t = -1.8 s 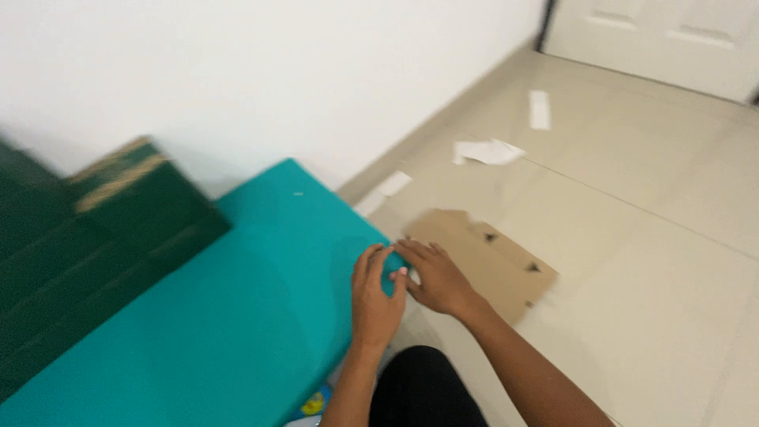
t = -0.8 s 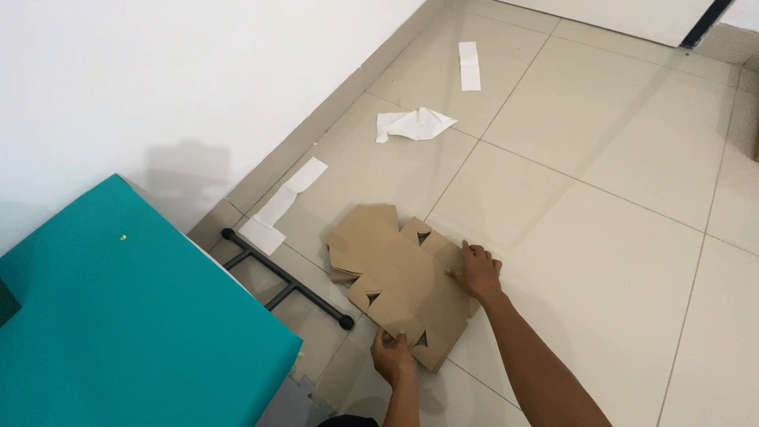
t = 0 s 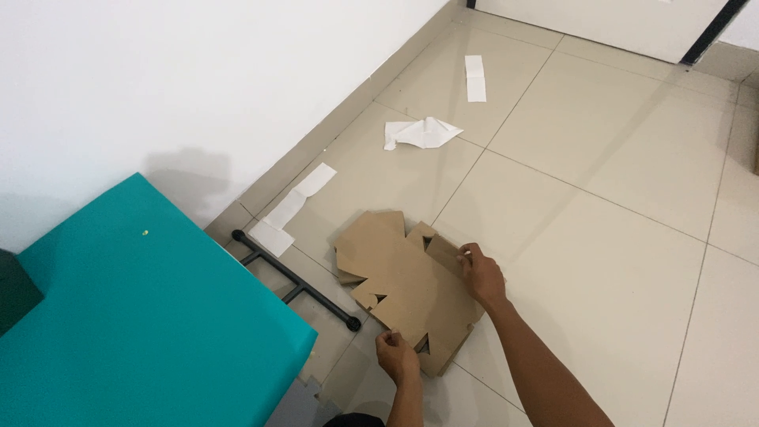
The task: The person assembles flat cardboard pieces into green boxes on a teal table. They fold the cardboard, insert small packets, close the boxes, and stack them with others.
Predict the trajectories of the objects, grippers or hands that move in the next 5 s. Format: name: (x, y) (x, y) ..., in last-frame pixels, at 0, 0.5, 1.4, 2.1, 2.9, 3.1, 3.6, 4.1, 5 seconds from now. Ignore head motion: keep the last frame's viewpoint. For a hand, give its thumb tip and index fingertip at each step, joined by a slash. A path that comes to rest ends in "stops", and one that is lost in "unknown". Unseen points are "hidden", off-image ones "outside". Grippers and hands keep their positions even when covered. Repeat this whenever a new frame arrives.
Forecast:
green and brown folding cardboard box: (413, 288) (459, 295) outside outside outside outside outside outside outside
left hand: (392, 332)/(394, 333) (419, 324)/(402, 302) outside outside outside outside outside outside outside
right hand: (461, 256)/(461, 253) (539, 212)/(535, 207) outside outside outside outside outside outside outside

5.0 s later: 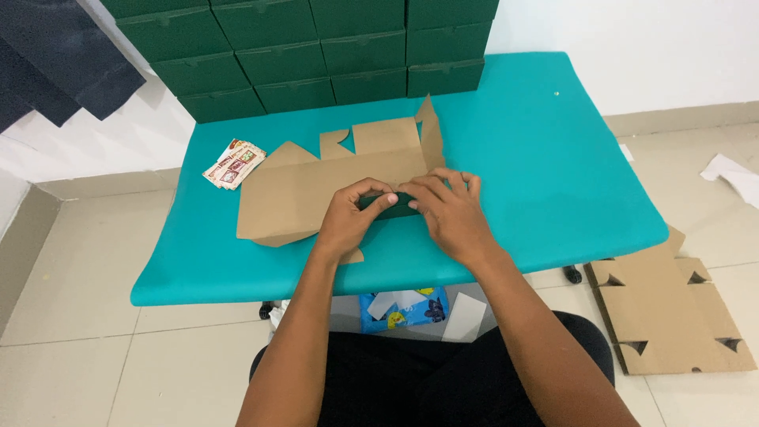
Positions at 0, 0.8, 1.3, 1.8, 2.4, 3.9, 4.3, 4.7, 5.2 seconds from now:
green and brown folding cardboard box: (374, 178) (381, 179) (380, 175) (391, 166) (392, 165) (401, 160) (390, 159) stops
left hand: (396, 193)/(398, 189) (335, 256)/(342, 233) (325, 220)/(337, 213) (375, 193)/(380, 188) (379, 190)/(386, 187) (425, 214)/(426, 180) (335, 185)/(353, 178) (399, 213)/(398, 198) (355, 208)/(357, 203)
right hand: (411, 202)/(404, 192) (415, 200)/(403, 182) (416, 196)/(404, 178) (416, 193)/(411, 190) (417, 192)/(408, 190) (440, 177)/(437, 163) (456, 177)/(447, 156) (435, 187)/(422, 184) (424, 192)/(415, 186)

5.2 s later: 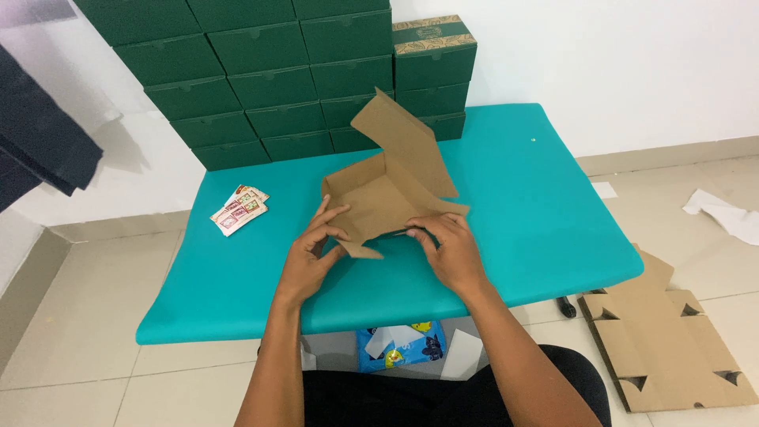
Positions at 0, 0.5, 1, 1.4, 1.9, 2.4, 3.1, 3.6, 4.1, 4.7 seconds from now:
left hand: (351, 244)/(352, 240) (369, 240)/(362, 240) (366, 235)/(359, 239) (370, 238)/(360, 226) (369, 243)/(375, 230) (363, 237)/(365, 238) (370, 241)/(377, 224) (371, 242)/(373, 224) (366, 237)/(366, 231) (369, 238)/(365, 236)
right hand: (414, 229)/(406, 224) (401, 234)/(395, 228) (391, 233)/(383, 230) (389, 231)/(377, 232) (393, 228)/(381, 218) (382, 227)/(370, 220) (378, 234)/(367, 227) (384, 226)/(373, 218) (448, 241)/(444, 246) (414, 212)/(414, 216)

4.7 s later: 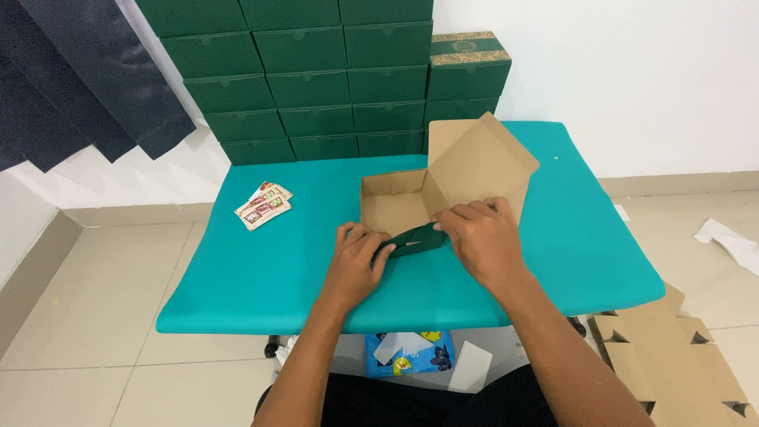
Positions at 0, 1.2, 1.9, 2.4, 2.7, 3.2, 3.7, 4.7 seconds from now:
green and brown folding cardboard box: (406, 211) (419, 207) (418, 202) (418, 203) (416, 206) (421, 205) (432, 212) (428, 217)
small printed packet: (266, 210) (266, 210) (262, 207) (254, 195) (375, 201) (433, 223) stops
left hand: (393, 245)/(390, 243) (366, 225)/(353, 207) (252, 214)/(241, 200) (240, 191)/(237, 190) (359, 203)/(356, 197) (412, 196)/(410, 182) (365, 177)/(362, 152) (390, 219)/(392, 210)
right hand: (441, 221)/(440, 226) (465, 209)/(460, 209) (454, 206)/(453, 193) (455, 206)/(453, 191) (456, 205)/(455, 187) (456, 205)/(457, 187) (485, 189)/(513, 166) (471, 220)/(466, 196)

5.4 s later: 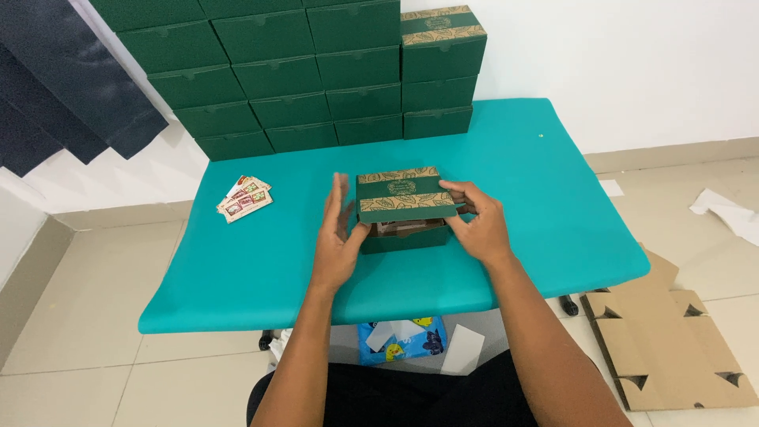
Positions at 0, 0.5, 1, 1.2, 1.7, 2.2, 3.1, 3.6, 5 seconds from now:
green and brown folding cardboard box: (403, 208) (393, 198) (395, 197) (394, 198) (394, 198) (394, 197) (392, 196) (392, 196) (476, 23)
left hand: (366, 223)/(336, 175) (375, 202)/(347, 175) (377, 206)/(351, 177) (374, 209)/(356, 183) (370, 211)/(357, 189) (372, 214)/(376, 200) (366, 226)/(367, 209) (362, 225)/(358, 196) (384, 232)/(362, 185)
right hand: (440, 203)/(439, 183) (426, 216)/(433, 175) (429, 205)/(432, 175) (427, 208)/(429, 179) (429, 210)/(428, 189) (437, 201)/(428, 192) (426, 217)/(424, 195) (424, 215)/(422, 198) (531, 22)/(527, 23)

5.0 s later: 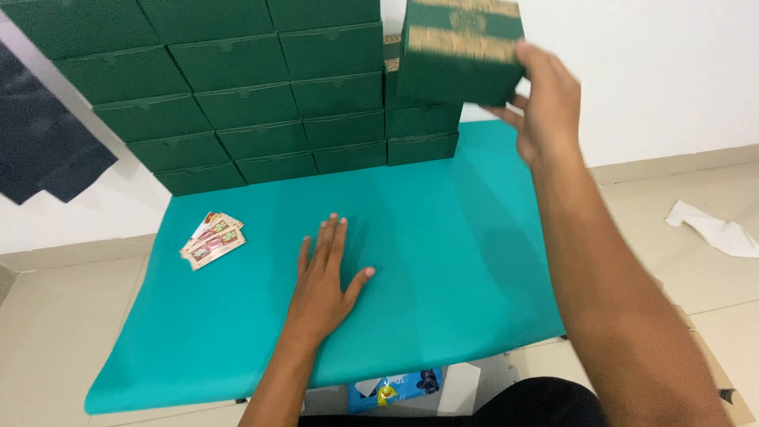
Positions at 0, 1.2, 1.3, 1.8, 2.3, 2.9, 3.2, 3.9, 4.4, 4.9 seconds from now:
green and brown folding cardboard box: (463, 50) (418, 28) (418, 28) (418, 28) (418, 28) (418, 28) (418, 28) hidden hidden hidden
flat brown cardboard box blank: (709, 368) (709, 368) (709, 368) (709, 368) (709, 368) (709, 368) (709, 368) (699, 342) (691, 339) (691, 341)
left hand: (371, 272)/(345, 222) (371, 266)/(353, 242) (370, 266)/(353, 243) (364, 265)/(343, 236) (404, 263)/(374, 232) (442, 269)/(417, 238) (620, 340)/(633, 302) (621, 375)/(592, 358) (608, 376)/(586, 358) (612, 381)/(584, 361)
right hand: (522, 50)/(516, 49) (456, 48)/(496, 5) (483, 59)/(519, 16) (416, 292)/(409, 253) (424, 271)/(430, 238) (518, 317)/(517, 278) (634, 321)/(648, 299) (691, 379)/(717, 374) (699, 369)/(715, 373) (703, 372)/(715, 380)

